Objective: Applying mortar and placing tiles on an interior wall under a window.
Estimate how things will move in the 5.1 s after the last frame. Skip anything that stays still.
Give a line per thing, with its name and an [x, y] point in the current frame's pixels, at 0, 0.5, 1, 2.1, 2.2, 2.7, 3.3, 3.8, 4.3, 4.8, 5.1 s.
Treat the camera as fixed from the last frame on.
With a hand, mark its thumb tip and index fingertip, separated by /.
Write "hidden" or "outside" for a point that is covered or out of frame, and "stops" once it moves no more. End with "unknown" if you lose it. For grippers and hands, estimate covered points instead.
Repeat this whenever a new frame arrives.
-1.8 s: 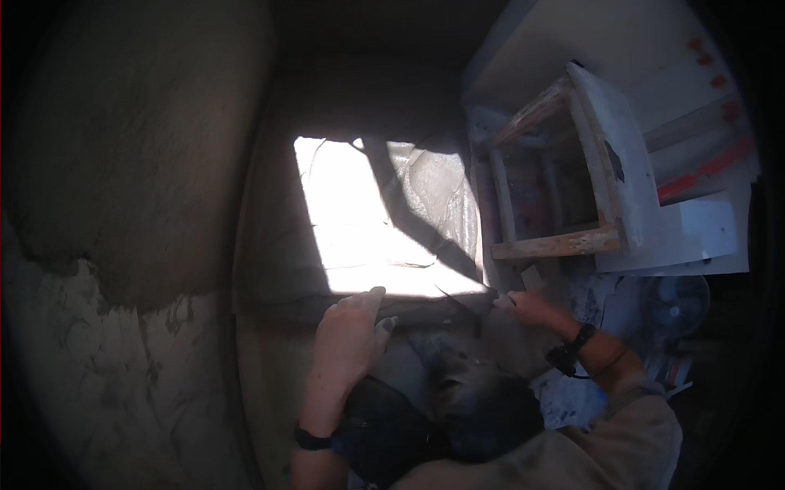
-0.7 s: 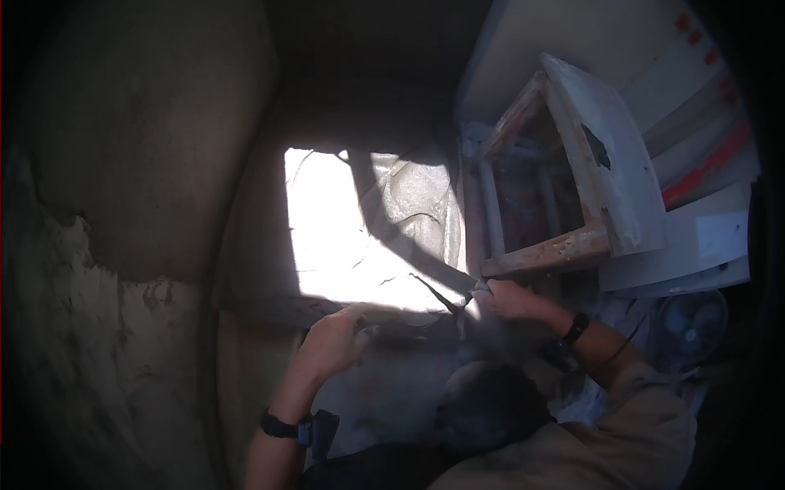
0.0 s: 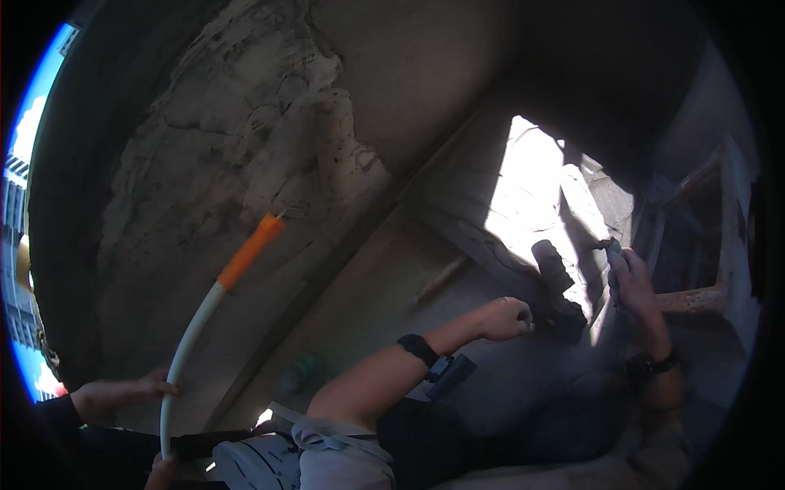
mortar trowel with green handle: [594, 218] [584, 258] [598, 262] [607, 213] [605, 187] [575, 156] [552, 180] [584, 123] [550, 69] [513, 97] [449, 186]
left hand: [524, 322]/[519, 321] [317, 384]/[301, 391] [311, 391]/[292, 386] [390, 372]/[383, 362] [389, 374]/[383, 366] [407, 289]/[405, 286] [470, 395]/[459, 381] [410, 265]/[397, 244] [439, 326]/[438, 306] [491, 324]/[484, 311] [490, 370]/[485, 362]
right hand: [608, 259]/[605, 274] [599, 274]/[598, 290] [611, 286]/[610, 300] [608, 219]/[604, 244] [614, 197]/[609, 220] [577, 185]/[579, 181] [557, 203]/[556, 227] [594, 131]/[602, 145] [556, 69]/[555, 73] [517, 106]/[521, 99] [464, 200]/[468, 190]

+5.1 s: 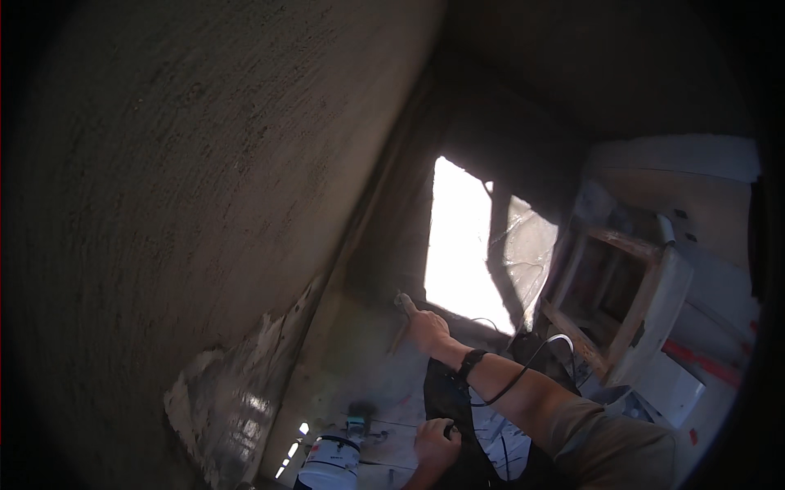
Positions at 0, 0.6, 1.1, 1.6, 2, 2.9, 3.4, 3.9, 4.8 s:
mortar trowel with green handle: [390, 294] [504, 102] [445, 274] [525, 187] [521, 128] [555, 177] [524, 208] [508, 319] [504, 330]
right hand: [408, 312]/[407, 291] [516, 109]/[511, 107] [456, 277]/[455, 263] [545, 208]/[544, 194] [529, 141]/[525, 133] [564, 183]/[563, 174] [533, 228]/[534, 218] [522, 338]/[522, 319] [509, 352]/[514, 342]

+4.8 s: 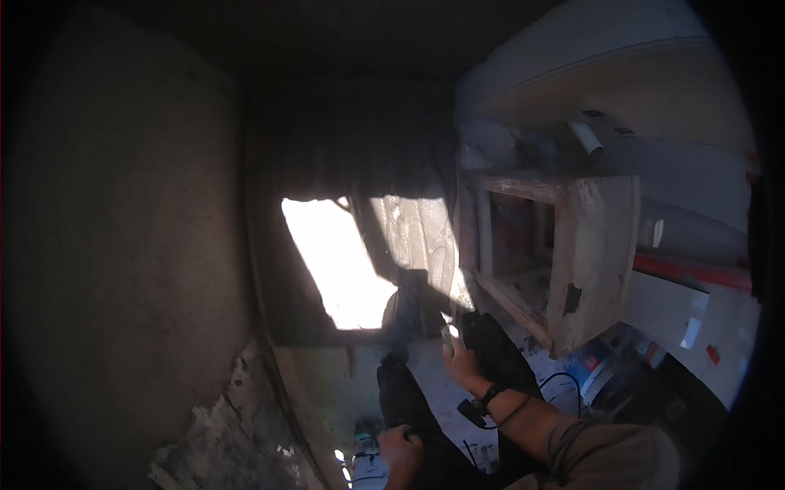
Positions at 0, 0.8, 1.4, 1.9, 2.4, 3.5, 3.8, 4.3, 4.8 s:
mortar trowel with green handle: [433, 323] [437, 116] [448, 328] [456, 353] [443, 351] [308, 363] [411, 348] [460, 355] [486, 309]
left hand: [411, 433]/[408, 427] [415, 433]/[412, 427] [393, 437]/[390, 429] [408, 449]/[406, 442] [396, 458]/[396, 451] [396, 460]/[394, 452] [392, 457]/[390, 451] [396, 451]/[394, 444] [391, 450]/[388, 442]
right hand: [445, 344]/[451, 329] [445, 137]/[442, 127] [459, 338]/[467, 322] [459, 372]/[466, 359] [450, 381]/[454, 373] [343, 376]/[342, 366] [428, 370]/[429, 363] [459, 371]/[468, 366] [452, 365]/[466, 351]

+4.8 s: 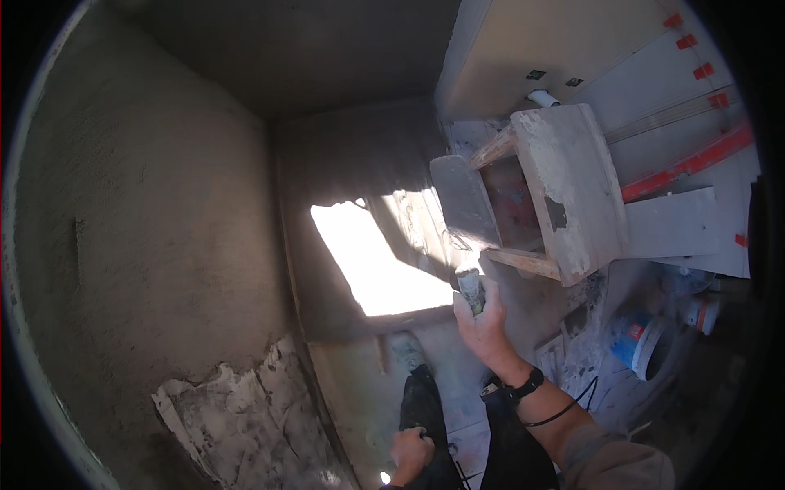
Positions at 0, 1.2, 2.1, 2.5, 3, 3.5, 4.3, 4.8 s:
mortar trowel with green handle: [466, 223] [436, 297] [624, 365] [656, 362] [653, 365] hidden hidden hidden
left hand: [426, 436]/[424, 430] [420, 437]/[418, 431] [455, 429]/[447, 425] [491, 394]/[479, 389] [454, 398]/[443, 396] [372, 377]/[373, 377] [333, 340]/[345, 336] [326, 345]/[339, 339]
right hand: [457, 293]/[470, 282] [440, 340]/[448, 334] [603, 398]/[599, 402] [639, 379]/[641, 378] [599, 389]/[598, 391] [506, 343]/[504, 352] [493, 307]/[487, 312] [493, 301]/[488, 307]

